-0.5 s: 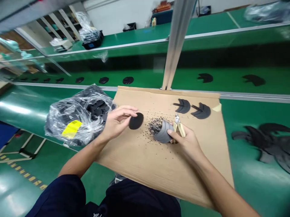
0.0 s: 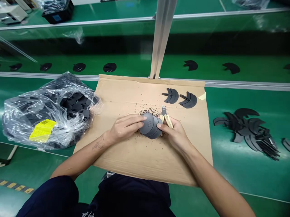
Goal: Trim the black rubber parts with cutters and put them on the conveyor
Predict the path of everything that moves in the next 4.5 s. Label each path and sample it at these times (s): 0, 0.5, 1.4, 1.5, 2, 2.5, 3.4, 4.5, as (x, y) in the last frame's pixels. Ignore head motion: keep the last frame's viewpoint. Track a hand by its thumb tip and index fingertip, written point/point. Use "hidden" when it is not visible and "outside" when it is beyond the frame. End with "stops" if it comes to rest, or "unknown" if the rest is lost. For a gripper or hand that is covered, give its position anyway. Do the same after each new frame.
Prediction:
yellow-handled cutters: (166, 118) (163, 121) (160, 124) (161, 124) (159, 132) (159, 138) (162, 126) (153, 130)
black crescent part with stem: (155, 128) (155, 132) (154, 135) (153, 135) (144, 128) (143, 134) (144, 126) (140, 129)
black oval rubber piece: (146, 124) (148, 126) (146, 132) (146, 132) (139, 128) (136, 133) (137, 126) (134, 129)
left hand: (139, 125)/(143, 126) (142, 129)/(148, 129) (142, 132)/(149, 129) (140, 131)/(149, 129) (144, 132)/(147, 123) (143, 136)/(146, 129) (142, 130)/(145, 121) (142, 133)/(145, 127)
right hand: (155, 121)/(157, 120) (150, 129)/(151, 121) (148, 133)/(152, 129) (149, 131)/(152, 127) (149, 131)/(148, 129) (150, 135)/(147, 133) (148, 129)/(150, 122) (155, 126)/(152, 128)

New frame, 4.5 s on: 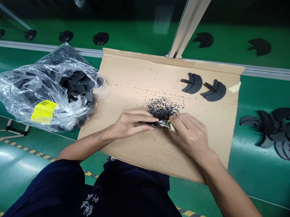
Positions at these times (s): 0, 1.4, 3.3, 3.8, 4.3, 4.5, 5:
yellow-handled cutters: (168, 125) (169, 125) (173, 121) (178, 118) (184, 124) (177, 124) (188, 111)
black crescent part with stem: (154, 124) (156, 125) (135, 42) (121, 37) stops
black oval rubber piece: (147, 124) (148, 124) (128, 44) (118, 38) stops
black crescent part with stem: (205, 40) (205, 40) (205, 40) (187, 75) (167, 115) (160, 123) (169, 118)
left hand: (156, 129)/(161, 122) (153, 125)/(159, 121) (142, 43)/(139, 37) (176, 30)/(176, 32) (158, 112)/(163, 112) (150, 119)/(154, 121) (89, 91)/(96, 89)
right hand: (171, 121)/(167, 123) (171, 120)/(168, 120) (176, 120)/(176, 121) (182, 119)/(181, 118) (169, 119)/(173, 113) (164, 121)/(166, 117) (172, 112)/(176, 109)

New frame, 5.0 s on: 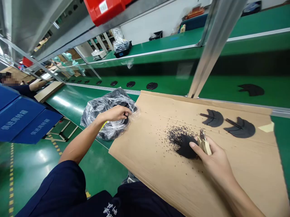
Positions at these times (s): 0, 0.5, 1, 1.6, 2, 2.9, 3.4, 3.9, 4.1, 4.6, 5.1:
yellow-handled cutters: (204, 142) (203, 145) (198, 145) (201, 147) (202, 145) (195, 157) (194, 160) (193, 158) (194, 157) (190, 158) (188, 160)
black crescent part with stem: (187, 146) (188, 153) (188, 156) (186, 152) (187, 151) (178, 150) (178, 156) (177, 153) (179, 152) (175, 156) (174, 156)
black oval rubber piece: (126, 114) (173, 137) (174, 144) (176, 147) (176, 146) (170, 145) (168, 152) (168, 149) (170, 148) (164, 151) (165, 151)
left hand: (126, 116)/(130, 115) (174, 139)/(171, 132) (174, 143)/(175, 135) (178, 145)/(182, 136) (177, 144)/(181, 136) (178, 152)/(180, 143) (180, 156)/(180, 150) (179, 156)/(179, 148) (178, 155)/(180, 147) (176, 161)/(172, 155) (177, 164)/(167, 154)
right hand: (189, 140)/(193, 140) (189, 142)/(192, 143) (185, 143)/(188, 145) (186, 141)/(190, 143) (186, 141)/(191, 144) (180, 151)/(182, 151) (180, 154)/(182, 154) (179, 154)/(181, 154) (179, 153)/(182, 154) (173, 156)/(178, 156) (176, 156)/(176, 157)

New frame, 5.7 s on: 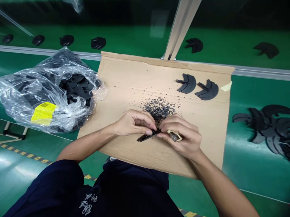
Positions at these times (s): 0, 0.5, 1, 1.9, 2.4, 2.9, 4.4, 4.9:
yellow-handled cutters: (174, 136) (180, 132) (168, 121) (166, 119) (170, 122) (169, 120) (175, 114) (171, 120)
black crescent part with stem: (152, 133) (158, 123) (153, 121) (154, 122) (154, 119) (156, 120) (146, 111) (133, 45)
black oval rubber piece: (144, 137) (152, 123) (144, 121) (146, 124) (145, 119) (147, 120) (140, 111) (129, 47)
left hand: (154, 134)/(156, 130) (153, 133)/(165, 123) (152, 123)/(160, 116) (149, 122)/(160, 116) (150, 119)/(154, 114) (148, 118)/(158, 114) (145, 112)/(153, 108) (138, 43)/(138, 40)
right hand: (156, 133)/(161, 132) (161, 129)/(164, 129) (166, 118)/(163, 114) (173, 113)/(167, 114) (160, 120)/(160, 115) (171, 116)/(167, 112) (180, 114)/(172, 108) (180, 119)/(172, 113)

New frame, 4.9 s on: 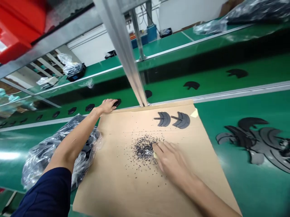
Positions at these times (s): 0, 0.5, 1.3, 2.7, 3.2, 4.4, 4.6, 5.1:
yellow-handled cutters: (154, 154) (156, 152) (154, 151) (151, 150) (151, 153) (144, 173) (144, 174) (147, 172)
black crescent part with stem: (117, 103) (109, 103) stops
black oval rubber piece: (115, 104) (107, 104) stops
black crescent part with stem: (148, 94) (151, 112) (157, 143) (156, 156) (153, 157) (146, 164) (146, 166) (144, 163)
black oval rubber piece: hidden hidden (85, 138) (135, 158) (136, 161) (127, 166) (127, 168) (124, 165)
right hand: (161, 152)/(153, 147) (163, 150)/(154, 146) (141, 153)/(146, 148) (137, 159)/(142, 151) (137, 159)/(144, 155) (139, 167)/(133, 165) (139, 168)/(133, 166) (140, 167)/(135, 167)

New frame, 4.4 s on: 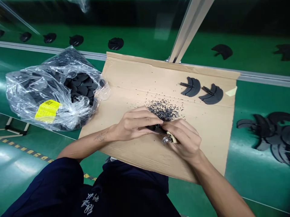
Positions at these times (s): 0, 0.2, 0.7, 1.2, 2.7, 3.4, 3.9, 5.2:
yellow-handled cutters: (170, 138) (170, 139) (175, 138) (168, 145) (169, 127) (168, 123) (168, 131) (170, 128)
black crescent part with stem: (158, 128) (159, 130) (158, 127) (153, 138) (157, 127) (156, 126) (159, 121) (160, 129)
black oval rubber piece: (151, 127) (151, 129) (149, 125) (144, 138) (149, 126) (148, 128) (152, 121) (152, 128)
left hand: (159, 130)/(165, 124) (159, 131)/(163, 125) (158, 138)/(166, 125) (159, 136)/(158, 134) (157, 131)/(163, 124) (156, 129)/(165, 120) (154, 123)/(158, 118) (154, 129)/(164, 125)
right hand: (163, 131)/(158, 128) (163, 132)/(159, 129) (164, 131)/(162, 131) (161, 135)/(158, 138) (165, 123)/(166, 122) (170, 120)/(167, 116) (165, 125)/(162, 125) (172, 120)/(168, 121)

